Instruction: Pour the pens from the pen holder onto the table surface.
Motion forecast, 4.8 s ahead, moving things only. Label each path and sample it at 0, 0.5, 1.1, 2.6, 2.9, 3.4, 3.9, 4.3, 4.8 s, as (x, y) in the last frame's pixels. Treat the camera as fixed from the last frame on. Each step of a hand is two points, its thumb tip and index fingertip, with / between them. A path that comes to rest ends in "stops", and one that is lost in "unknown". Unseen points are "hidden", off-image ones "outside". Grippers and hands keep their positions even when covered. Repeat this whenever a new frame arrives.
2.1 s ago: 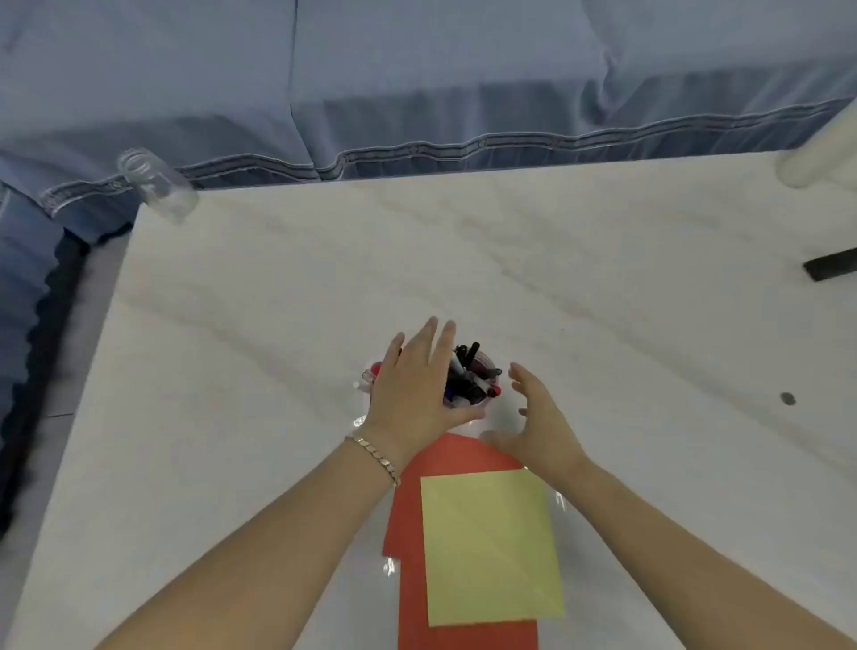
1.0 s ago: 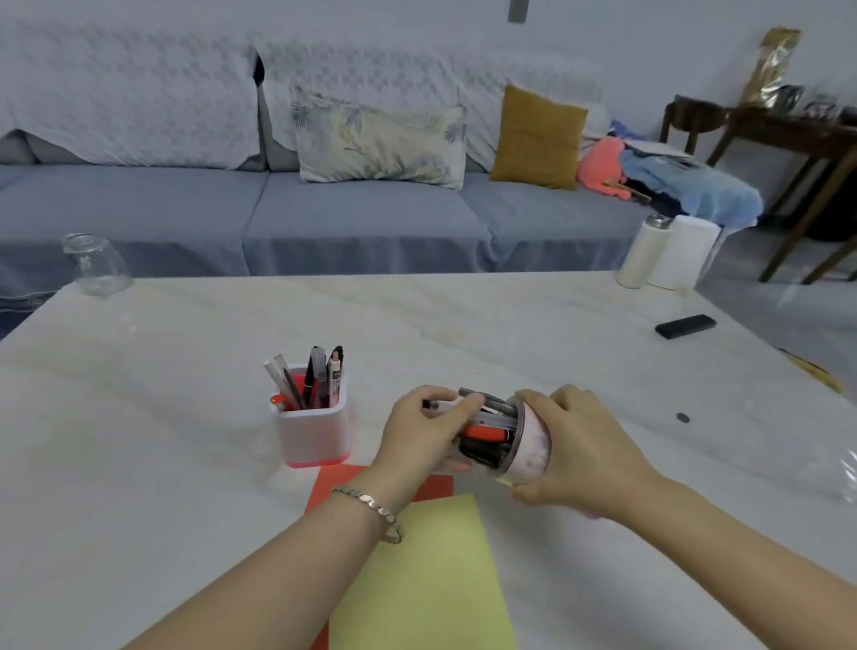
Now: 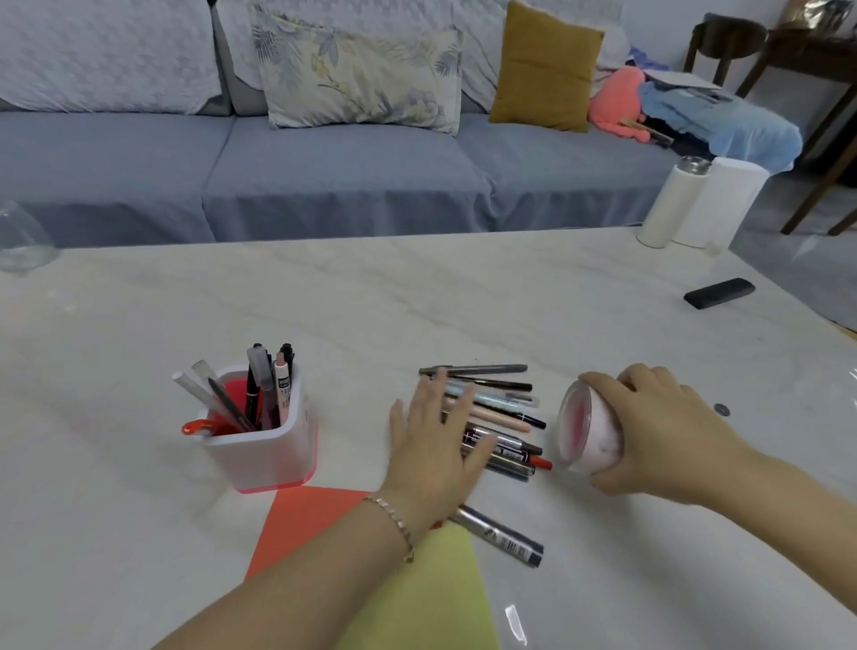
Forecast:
round pink pen holder: (596, 429) (553, 438) (352, 410) (352, 416) stops
square white and red pen holder: (261, 440) (261, 440) (284, 431) (560, 401) (592, 410) (669, 414) (618, 411) (617, 413) (626, 424)
bunch of black, grey and white pens: (252, 393) (252, 393) (251, 391) (498, 435) (511, 439) (519, 440) (483, 447) (486, 448) (501, 458)
left hand: (499, 429)/(475, 376) (474, 413)/(473, 409) (274, 449)/(216, 363) (497, 478)/(456, 395) (510, 481)/(488, 404) (505, 458)/(485, 394) (578, 444)/(564, 385) (570, 455)/(565, 434) (474, 434)/(494, 402)
right hand: (577, 466)/(564, 365) (532, 502)/(529, 387) (330, 435)/(368, 359) (571, 435)/(511, 360) (606, 443)/(533, 365) (673, 463)/(619, 342) (633, 452)/(569, 341) (624, 458)/(573, 346) (635, 467)/(588, 355)

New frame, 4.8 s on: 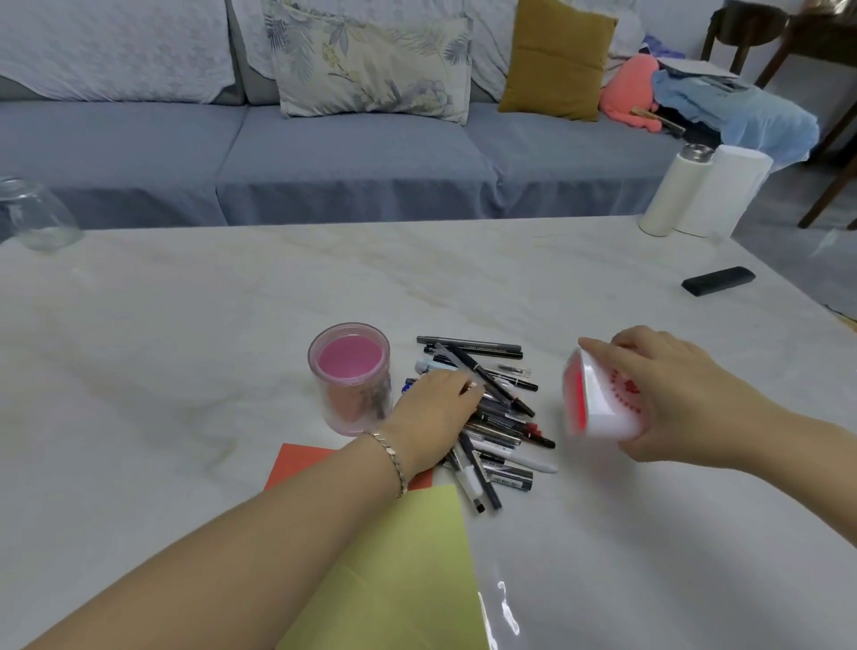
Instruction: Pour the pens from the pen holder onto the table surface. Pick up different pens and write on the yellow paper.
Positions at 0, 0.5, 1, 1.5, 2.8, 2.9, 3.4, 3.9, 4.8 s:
square white and red pen holder: (607, 395) (392, 401) (236, 391) (240, 381) stops
black gel pen with clear barrel: hidden hidden (437, 458) (451, 434) (394, 575) (419, 565) (428, 554) (378, 595) (367, 495)
white pen: hidden hidden hidden (437, 419) (358, 487) stops
yellow paper sheet: (395, 576) (395, 576) (395, 576) (395, 576) (395, 576) (395, 576) (403, 599) (388, 610) (387, 621)
left hand: (464, 403)/(485, 375) (425, 466)/(359, 345) (275, 386)/(204, 335) (267, 430)/(247, 368) (306, 562)/(329, 539) (226, 509)/(234, 495) (246, 534)/(254, 493) (317, 631)/(324, 555) (313, 627)/(320, 539)
right hand: (610, 432)/(570, 328) (387, 480)/(406, 326) (445, 474)/(434, 462) (462, 464)/(472, 466) (314, 552)/(323, 591) (344, 532)/(331, 546) (389, 519)/(381, 530) (329, 598)/(347, 552) (312, 465)/(323, 521)

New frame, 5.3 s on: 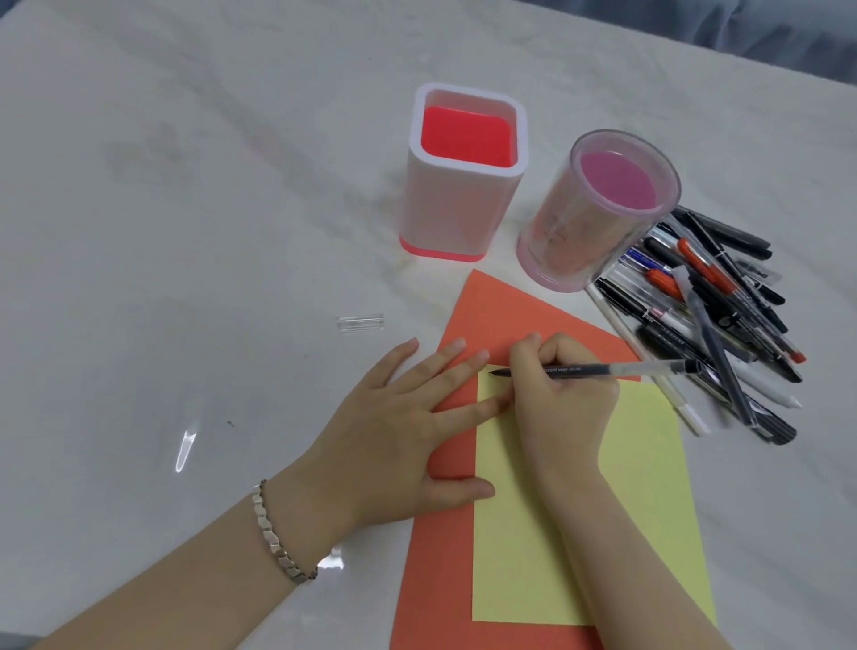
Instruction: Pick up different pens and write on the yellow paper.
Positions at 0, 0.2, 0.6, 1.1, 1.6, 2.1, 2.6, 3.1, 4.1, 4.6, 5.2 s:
black gel pen with clear barrel: (596, 370) (596, 370) (593, 370) (595, 370) (591, 371) (588, 372) (637, 375) (694, 395) (849, 462) (808, 462) (597, 317)
clear pen cap: (360, 323) (360, 323) (360, 323) (360, 323) (360, 323) (360, 323) (360, 323) (420, 354) (635, 464) (672, 491) (478, 390)
left hand: (492, 478)/(504, 390) (492, 479)/(506, 390) (492, 479)/(505, 390) (492, 479)/(508, 391) (494, 480)/(508, 390) (491, 481)/(507, 390) (488, 486)/(501, 402) (367, 333)/(370, 298) (599, 450)/(638, 438) (620, 464)/(677, 492) (537, 349)/(532, 345)
right hand: (527, 340)/(537, 387) (524, 339)/(535, 387) (532, 342)/(537, 386) (525, 351)/(534, 387) (523, 347)/(532, 389) (519, 351)/(529, 390) (561, 331)/(561, 382) (608, 349)/(619, 396) outside/(774, 447) (773, 391)/(727, 464) (595, 361)/(601, 349)

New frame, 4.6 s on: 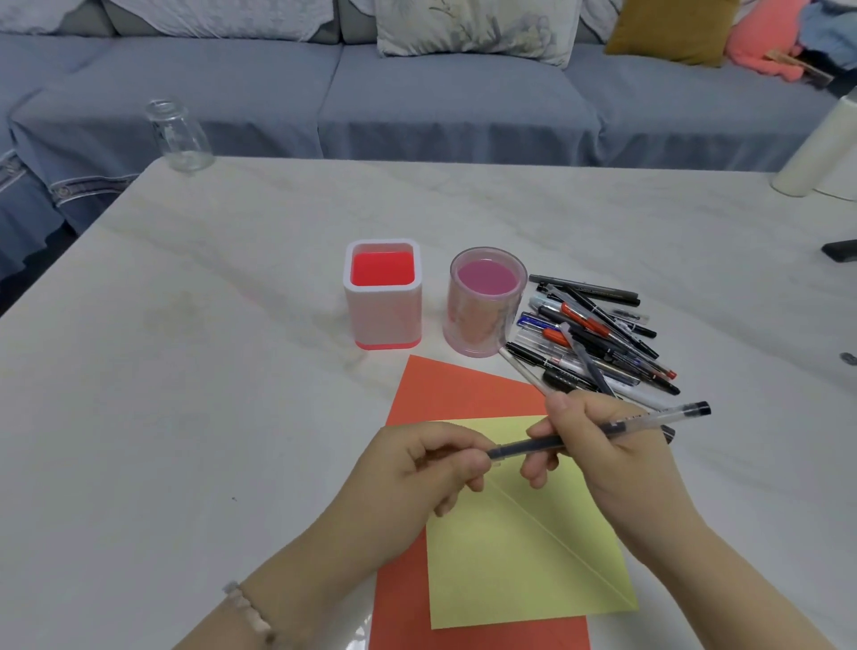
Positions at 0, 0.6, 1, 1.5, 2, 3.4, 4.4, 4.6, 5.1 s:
black gel pen with clear barrel: (596, 433) (486, 370) (366, 386) (362, 379) stops
clear pen cap: (487, 457) (402, 427) (357, 411) (310, 395) stops
white pen: (526, 374) (526, 374) (535, 382) (612, 413) (620, 417) (514, 404) (540, 420) (520, 422) (529, 420)
white pen cap: hidden hidden hidden hidden (377, 416) (328, 412) stops
left hand: (482, 457)/(502, 462) (436, 396)/(441, 396) (323, 401)/(322, 397) (534, 432)/(550, 461) (369, 418)/(390, 409) (445, 469)/(432, 419) stops
right hand: (539, 389)/(529, 439) (486, 400)/(488, 390) (550, 394)/(549, 398) (517, 399)/(548, 439) (560, 386)/(581, 420) (462, 396)/(476, 428) (476, 403)/(483, 408) (474, 430)/(467, 431) (477, 429)/(480, 438)

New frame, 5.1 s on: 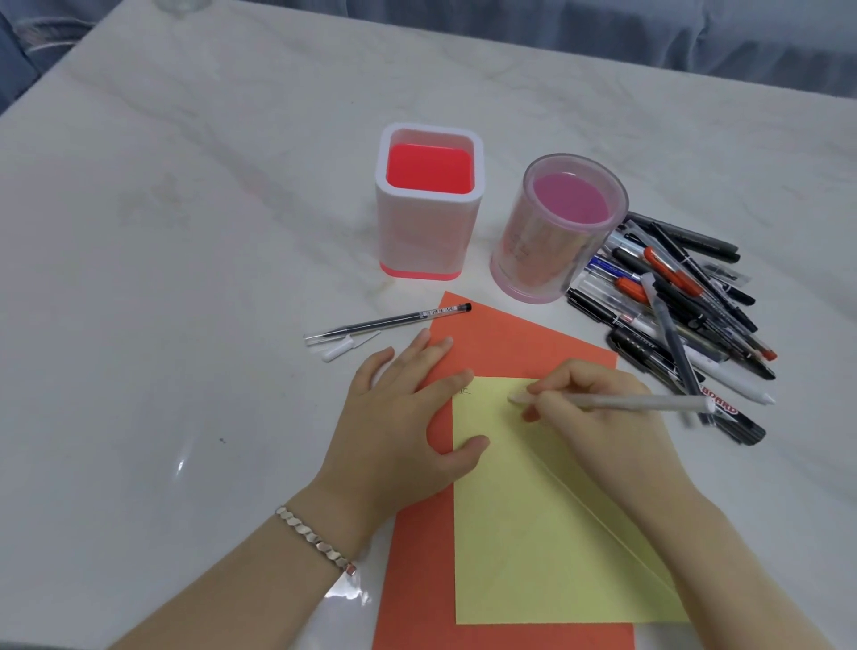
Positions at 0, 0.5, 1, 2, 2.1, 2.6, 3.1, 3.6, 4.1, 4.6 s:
white pen: (612, 401) (655, 427) (640, 441) (750, 480) (730, 478) (588, 396) hidden hidden hidden hidden
white pen cap: (341, 348) (341, 348) (383, 357) (538, 447) (549, 461) (387, 425) hidden hidden hidden hidden
left hand: (483, 437)/(469, 376) (453, 395)/(449, 348) (377, 357)/(380, 383) (563, 452)/(606, 428) (574, 461)/(624, 471) (440, 419)/(453, 447) unknown
right hand: (529, 396)/(532, 408) (575, 418)/(564, 421) (577, 408)/(553, 418) (745, 412)/(633, 465) (691, 394)/(642, 466) (553, 304)/(511, 400) outside outside (297, 454)/(285, 474) (700, 369)/(679, 369)

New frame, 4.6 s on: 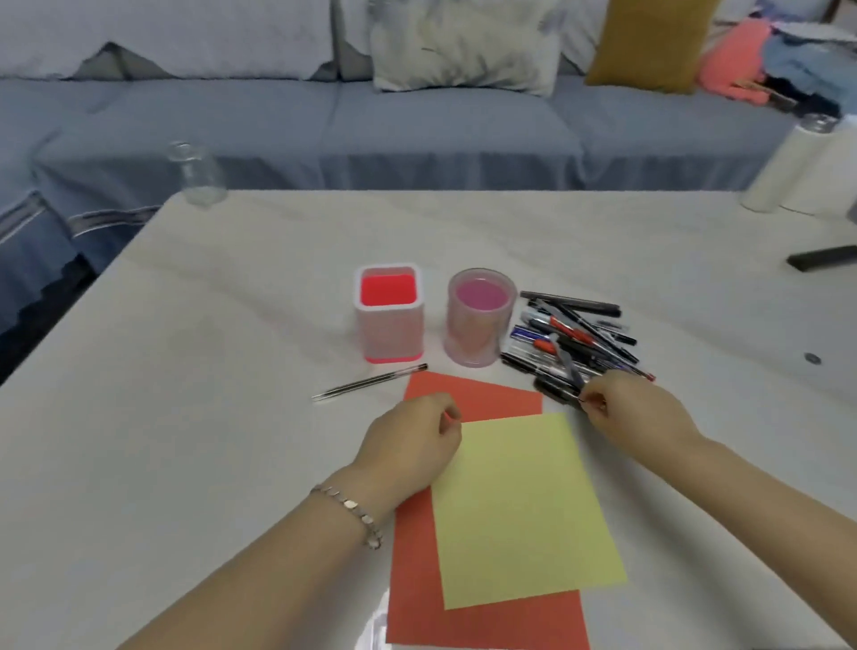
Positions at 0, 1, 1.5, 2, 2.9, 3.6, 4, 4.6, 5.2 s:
black whiteboard marker: (576, 398) (582, 405) (585, 390) (628, 410) (508, 397) (495, 408) stops
black marker cap: (548, 387) (528, 418) (513, 441) (384, 410) (369, 422) stops
left hand: (456, 413)/(464, 410) (541, 410)/(528, 394) (551, 428)/(548, 414) (373, 417)/(387, 396) (454, 485)/(435, 437) (453, 482)/(431, 429) stops
right hand: (590, 393)/(581, 396) (554, 402)/(546, 392) (526, 395)/(553, 421) (575, 390)/(583, 418) (466, 386)/(483, 413) (462, 400)/(474, 423) (467, 401)/(480, 424) (466, 407)/(479, 428) (461, 409)/(474, 430)

